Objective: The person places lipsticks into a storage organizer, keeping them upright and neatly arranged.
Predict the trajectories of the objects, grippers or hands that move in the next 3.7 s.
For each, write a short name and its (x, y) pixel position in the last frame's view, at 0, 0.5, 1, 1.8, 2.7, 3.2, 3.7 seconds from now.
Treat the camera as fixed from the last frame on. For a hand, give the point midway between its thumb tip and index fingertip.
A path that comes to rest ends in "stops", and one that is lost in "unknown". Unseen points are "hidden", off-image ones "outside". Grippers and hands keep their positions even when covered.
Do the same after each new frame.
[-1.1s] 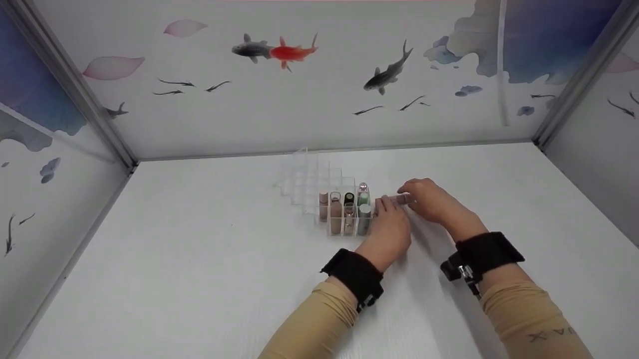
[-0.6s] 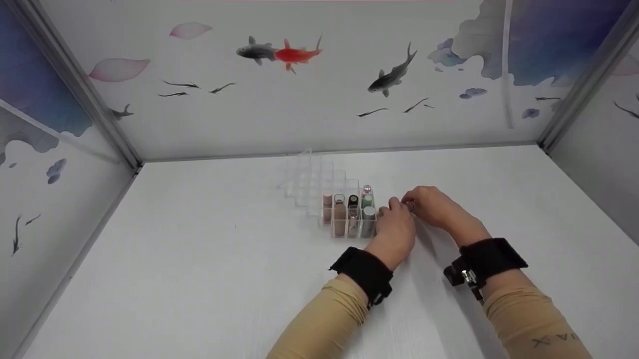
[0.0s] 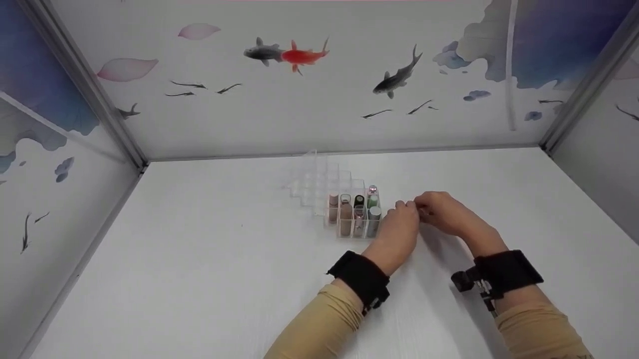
pinkish-brown lipstick tube: (407, 200) (408, 196) (382, 173) (363, 175) (360, 185) (359, 189) (359, 191)
left hand: (413, 216) (412, 198) (391, 167) (372, 167) (366, 177) (365, 181) (361, 186)
right hand: (419, 216) (410, 202) (384, 181) (373, 167) (371, 176) (372, 181) (369, 186)

